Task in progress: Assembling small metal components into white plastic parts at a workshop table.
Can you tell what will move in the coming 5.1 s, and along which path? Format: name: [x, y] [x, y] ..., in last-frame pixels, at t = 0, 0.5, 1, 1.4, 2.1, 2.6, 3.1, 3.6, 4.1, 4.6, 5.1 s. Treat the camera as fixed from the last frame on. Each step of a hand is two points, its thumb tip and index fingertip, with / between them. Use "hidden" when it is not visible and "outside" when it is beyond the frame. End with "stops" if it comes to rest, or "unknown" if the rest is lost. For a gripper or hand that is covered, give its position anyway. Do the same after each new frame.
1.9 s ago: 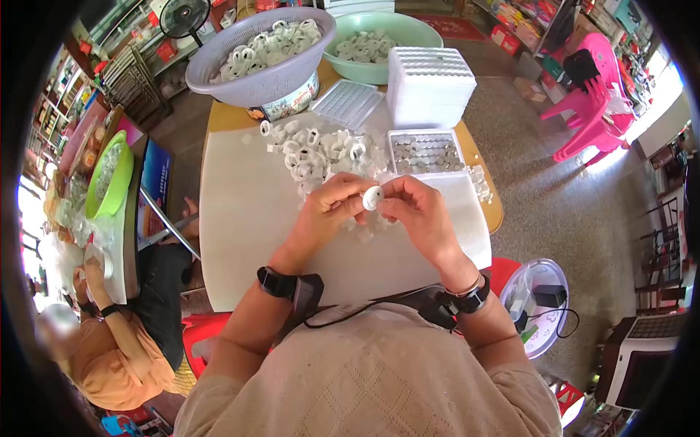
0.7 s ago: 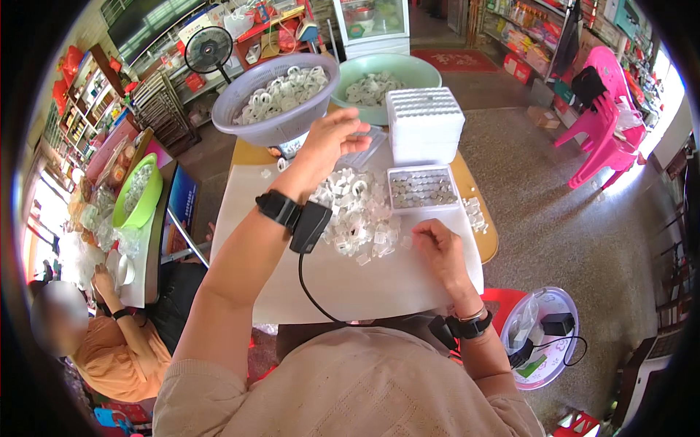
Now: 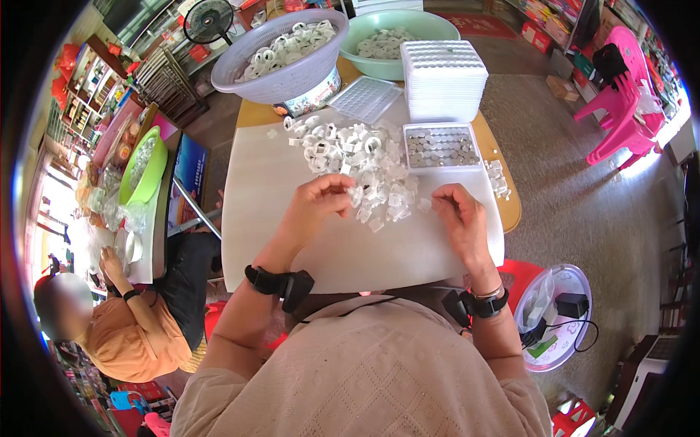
white round plastic housing: [354, 193] [368, 181] [374, 189] [377, 192] [384, 199] [389, 211] [388, 206] [383, 196] [385, 201] stops
left hand: [347, 201]/[353, 187] [356, 180]/[374, 166] [360, 188]/[375, 176] [363, 192]/[378, 180] [374, 199]/[392, 187] [382, 208]/[398, 198] [378, 206]/[393, 196] [372, 193]/[389, 184] [376, 201]/[390, 178] [381, 205]/[397, 190] [379, 202]/[394, 194]
right hand: [439, 202]/[438, 198] [440, 202]/[439, 198] [455, 156]/[453, 153] [447, 168]/[449, 163] [398, 200]/[398, 195] [392, 209]/[397, 197] [445, 156]/[446, 156] [404, 193]/[404, 187] [394, 203]/[394, 194] [390, 210]/[395, 201] [394, 206]/[393, 190]

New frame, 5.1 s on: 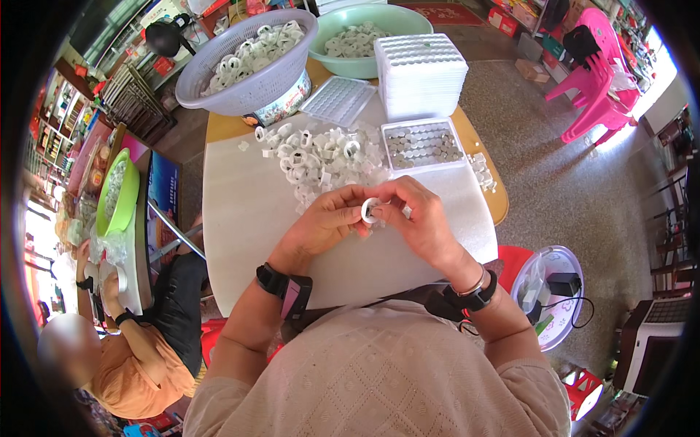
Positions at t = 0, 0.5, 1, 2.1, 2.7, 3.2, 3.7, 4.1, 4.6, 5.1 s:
white round plastic housing: [372, 211] [369, 211] [371, 204] [370, 199] [356, 190] [358, 193] [361, 197] [371, 205] [372, 205] [378, 199]
left hand: [364, 209]/[377, 198] [362, 207]/[371, 198] [358, 200]/[370, 194] [356, 198]/[370, 185] [341, 191]/[362, 179] [344, 193]/[364, 181] [346, 196]/[365, 183] [360, 202]/[377, 193] [360, 203]/[377, 195] [360, 199]/[369, 190]
right hand: [380, 212]/[377, 195] [376, 217]/[371, 195] [376, 213]/[378, 189] [387, 194]/[385, 190] [417, 211]/[416, 203] [413, 217]/[405, 219] [409, 223]/[415, 223] [398, 215]/[396, 205] [388, 213]/[386, 205] [386, 204]/[390, 193]

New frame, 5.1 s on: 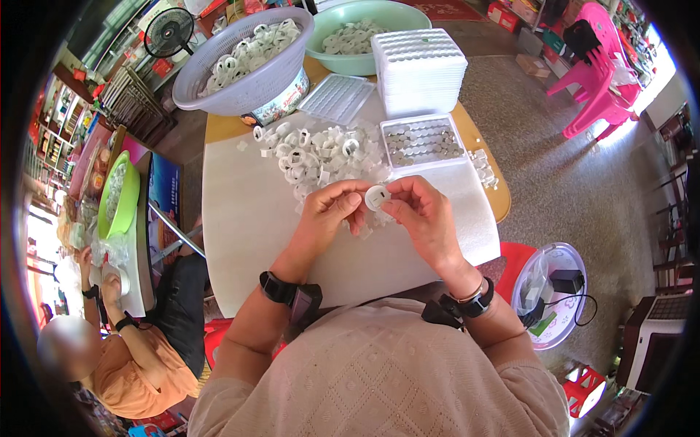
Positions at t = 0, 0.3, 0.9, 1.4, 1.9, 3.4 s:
left hand: [360, 199]/[369, 189] [368, 206]/[370, 192] [367, 207]/[371, 198] [366, 206]/[369, 192] [359, 201]/[362, 187] [365, 210]/[380, 208]
right hand: [385, 203]/[390, 192] [381, 207]/[382, 194] [383, 207]/[383, 199] [378, 211]/[382, 196] [378, 209]/[383, 190] [407, 200]/[403, 193]

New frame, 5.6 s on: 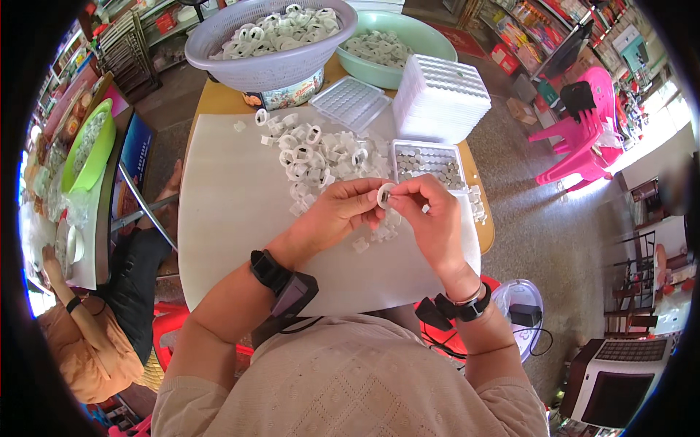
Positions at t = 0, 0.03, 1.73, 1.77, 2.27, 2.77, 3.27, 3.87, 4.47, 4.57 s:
right hand: [395, 199]/[397, 192] [395, 199]/[398, 192] [394, 196]/[401, 192] [394, 198]/[400, 193] [391, 204]/[391, 186] stops

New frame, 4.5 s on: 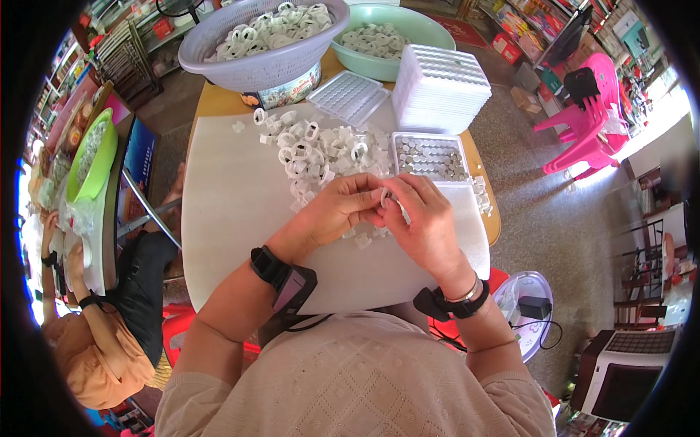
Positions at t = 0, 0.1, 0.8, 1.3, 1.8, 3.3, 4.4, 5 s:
white round plastic housing: [386, 198] [386, 198] [384, 200] [394, 190] [381, 178] [389, 196] [397, 197] [384, 196]
left hand: [377, 187]/[392, 188] [379, 190]/[392, 190] [381, 189]/[392, 191] [379, 180]/[397, 184] [365, 173]/[382, 171] [379, 193]/[395, 187] [385, 196]/[393, 187] [383, 202]/[386, 191]
right hand: [393, 201]/[391, 181] [392, 201]/[392, 184] [384, 208]/[388, 188] [402, 191]/[400, 188] [397, 222]/[396, 209] [417, 212]/[419, 201] [407, 204]/[412, 190] [396, 203]/[397, 192]

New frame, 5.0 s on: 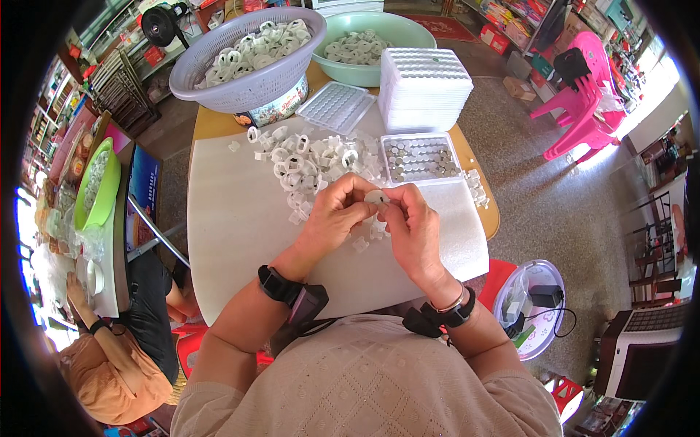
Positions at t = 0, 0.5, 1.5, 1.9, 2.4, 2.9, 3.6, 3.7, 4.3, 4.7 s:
white round plastic housing: [376, 200] [375, 168] hidden hidden hidden hidden hidden hidden hidden hidden
white round plastic housing: hidden hidden hidden hidden hidden [355, 177] [357, 178] [354, 178] [346, 165] [346, 168]
left hand: [376, 206]/[378, 195] [342, 172]/[352, 170] [345, 174]/[353, 153] [337, 183]/[345, 170] [335, 174]/[339, 164] [341, 172]/[353, 164] [342, 173]/[359, 164] [340, 172]/[356, 165] [332, 167]/[349, 161] [331, 167]/[347, 163]
right hand: [389, 206]/[389, 195] [392, 164]/[392, 154] [363, 189]/[366, 189] [370, 177]/[365, 165] [370, 177]/[361, 167] [365, 174]/[363, 167] [370, 177]/[368, 172] [369, 177]/[367, 174] [405, 156]/[407, 148] [406, 166]/[404, 159]

